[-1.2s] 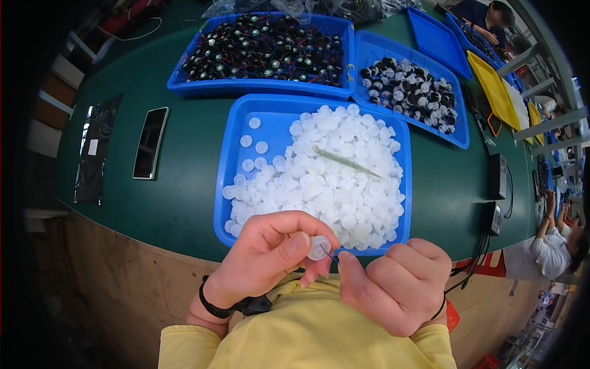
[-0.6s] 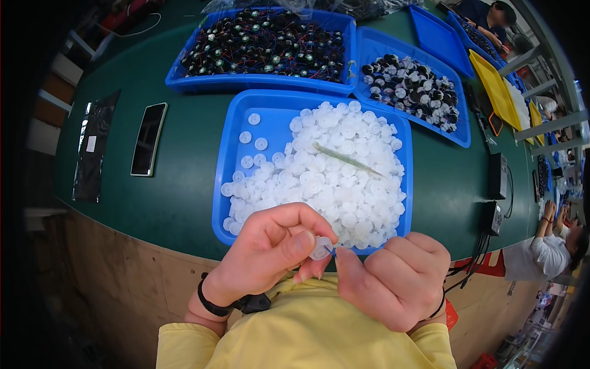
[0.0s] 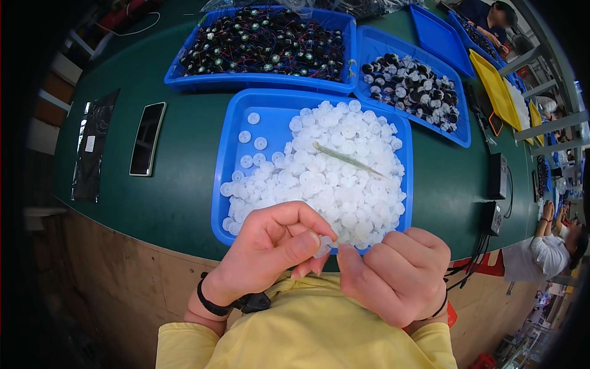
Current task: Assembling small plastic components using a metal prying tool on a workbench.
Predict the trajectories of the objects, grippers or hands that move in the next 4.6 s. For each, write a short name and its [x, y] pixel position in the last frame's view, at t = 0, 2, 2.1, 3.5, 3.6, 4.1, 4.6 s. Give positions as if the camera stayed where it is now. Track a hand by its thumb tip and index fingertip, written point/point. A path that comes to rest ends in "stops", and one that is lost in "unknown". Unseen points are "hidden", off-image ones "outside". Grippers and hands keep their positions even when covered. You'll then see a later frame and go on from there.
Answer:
translucent white plastic cap: [322, 246] [316, 231] [315, 230] [346, 246] [342, 249] [343, 240] [346, 259]
black round module with wires: hidden [353, 241] [354, 239] [330, 241] [327, 243] [333, 237] [335, 253]
left hand: [315, 232]/[325, 239] [309, 223]/[317, 218] [309, 224]/[317, 219] [322, 249]/[340, 224] [319, 251]/[339, 231] [329, 249]/[334, 222] [330, 265]/[342, 231]
right hand: [362, 258]/[361, 254] [336, 243]/[342, 222] [338, 245]/[344, 224] [349, 237]/[364, 232] [346, 244]/[361, 236] [354, 237]/[358, 234] [348, 255]/[357, 245]

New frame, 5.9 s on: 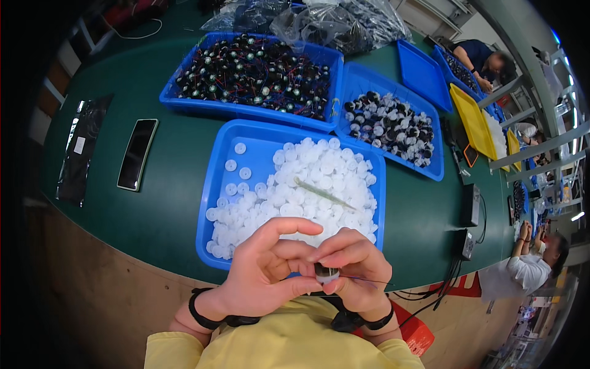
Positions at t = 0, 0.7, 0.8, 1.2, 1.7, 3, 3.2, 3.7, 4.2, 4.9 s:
translucent white plastic cap: [327, 277] [355, 297] [358, 293] [384, 248] [369, 282] [322, 298] [328, 298] [318, 294] [365, 259] hidden
black round module with wires: [325, 268] [349, 290] [353, 286] [380, 240] [368, 276] [320, 294] [326, 292] [315, 287] [362, 254] hidden
left hand: [315, 286]/[313, 225] [346, 291]/[330, 284] [348, 291]/[326, 289] [334, 285]/[347, 290] [326, 289]/[320, 236] [311, 297]/[321, 244] [315, 299]/[323, 245] [306, 291]/[321, 246] [275, 242]/[281, 218] [232, 170]/[235, 158]
right hand: [321, 288]/[325, 262] [368, 310]/[332, 279] [373, 310]/[335, 276] [404, 264]/[372, 228] [362, 293]/[359, 264] [313, 298]/[313, 278] [315, 297]/[315, 278] [316, 298]/[316, 271] [352, 262]/[360, 239] [345, 102]/[344, 93]

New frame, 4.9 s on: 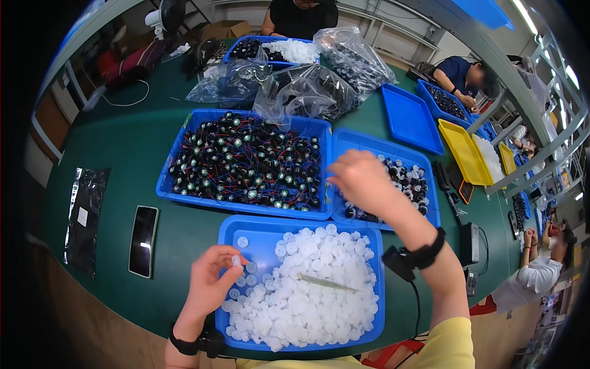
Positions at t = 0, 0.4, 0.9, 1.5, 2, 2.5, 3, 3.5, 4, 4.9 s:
translucent white plastic cap: [236, 261] [223, 283] hidden hidden hidden hidden [308, 368] [310, 363] [309, 357] [304, 356]
black round module with wires: hidden hidden [314, 249] [346, 341] [335, 357] hidden hidden hidden hidden hidden
left hand: [237, 267]/[238, 255] [217, 283]/[227, 275] [245, 289]/[262, 292] [325, 352]/[319, 345] [327, 359]/[320, 366] [320, 357]/[314, 364] [302, 365]/[323, 353] [302, 364]/[316, 349] [295, 362]/[314, 340] [292, 360]/[309, 339]
right hand: [335, 182]/[334, 172] [312, 171]/[310, 173] [316, 254]/[315, 232] [354, 341]/[344, 328] [330, 364]/[333, 347] [335, 354]/[330, 350] [356, 363]/[359, 367] outside [345, 363]/[344, 361] [342, 364]/[326, 359]

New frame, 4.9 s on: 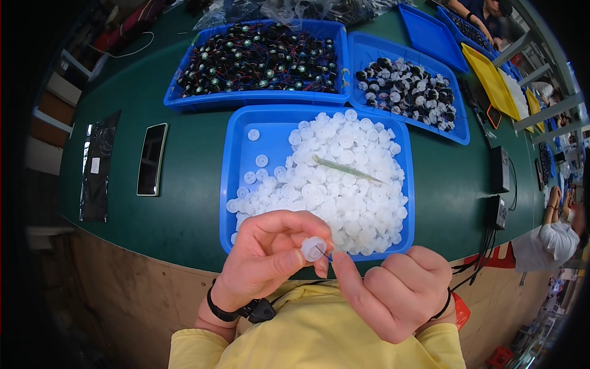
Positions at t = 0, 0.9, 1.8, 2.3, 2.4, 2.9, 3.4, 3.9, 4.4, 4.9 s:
left hand: [296, 256]/[322, 228] [302, 258]/[327, 233] [310, 252]/[322, 230] [301, 249]/[316, 227] [300, 249]/[317, 227] [306, 254]/[314, 228] [306, 257]/[312, 228] [304, 256]/[312, 227] [308, 261]/[315, 231] [299, 263]/[310, 231]
right hand: [365, 271]/[343, 256] [357, 264]/[356, 255] [347, 264]/[344, 235] [347, 255]/[347, 241] [349, 251]/[348, 240] [344, 256]/[346, 242] [343, 251]/[343, 243] [345, 250]/[339, 237] [342, 250]/[340, 242] [342, 254]/[344, 233]

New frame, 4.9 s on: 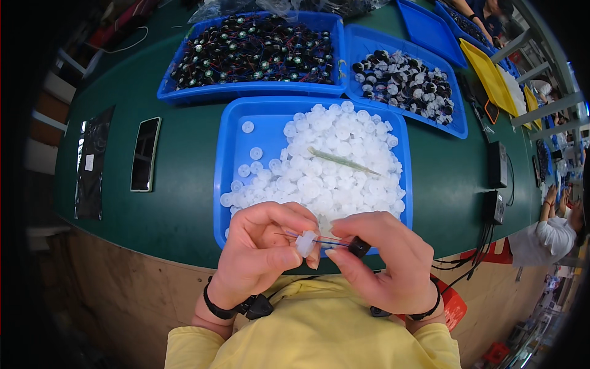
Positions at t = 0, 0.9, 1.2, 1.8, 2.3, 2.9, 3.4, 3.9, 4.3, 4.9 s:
translucent white plastic cap: [306, 244] [310, 237] [313, 241] [315, 239] [336, 232] [350, 249] [349, 258] [350, 264] [351, 266] [359, 270]
black round module with wires: [359, 246] hidden hidden [344, 236] [338, 219] [338, 247] [338, 252] [340, 259] [340, 260] [355, 262]
left hand: [295, 259]/[306, 226] [293, 245]/[308, 218] [302, 249]/[310, 222] [314, 251]/[312, 220] [329, 234]/[330, 218] [335, 261]/[349, 231] [337, 269]/[342, 230] [340, 275]/[344, 237] [334, 276]/[350, 234] [340, 277]/[335, 232]
right hand: [339, 249]/[342, 228] [346, 248]/[336, 228] [339, 253]/[336, 232] [338, 246]/[345, 219] [355, 222]/[360, 222] [357, 254]/[361, 239] [351, 259]/[359, 245] [367, 253]/[363, 250] [347, 278]/[356, 245] [352, 286]/[350, 249]

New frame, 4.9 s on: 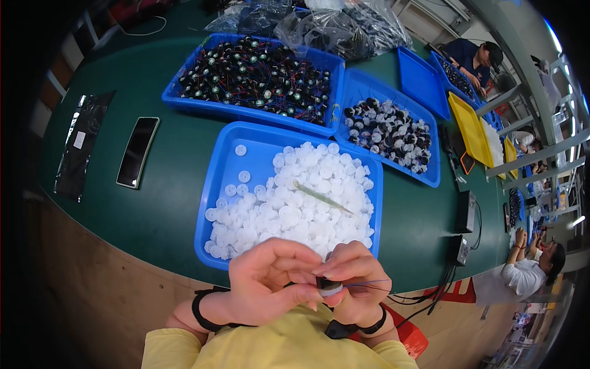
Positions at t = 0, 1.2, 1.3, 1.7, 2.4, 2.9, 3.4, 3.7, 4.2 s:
translucent white plastic cap: [331, 290] [378, 285] [379, 287] [376, 289] [353, 290] [335, 299] [330, 292] [333, 294] [321, 299]
black round module with wires: [328, 282] [380, 274] [380, 277] [376, 280] [352, 282] [331, 292] [327, 286] [332, 290] [319, 295]
left hand: [313, 295]/[313, 256] [325, 302]/[336, 298] [327, 305]/[337, 298] [319, 300]/[337, 301] [322, 304]/[326, 240] [316, 306]/[325, 256] [318, 295]/[325, 251] [321, 293]/[328, 251] [310, 296]/[321, 254]
right hand: [324, 301]/[325, 271] [374, 301]/[376, 267] [369, 303]/[376, 269] [364, 296]/[377, 267] [341, 299]/[346, 267] [308, 319]/[322, 279] [315, 282]/[325, 265] [317, 298]/[325, 269] [315, 301]/[318, 276]

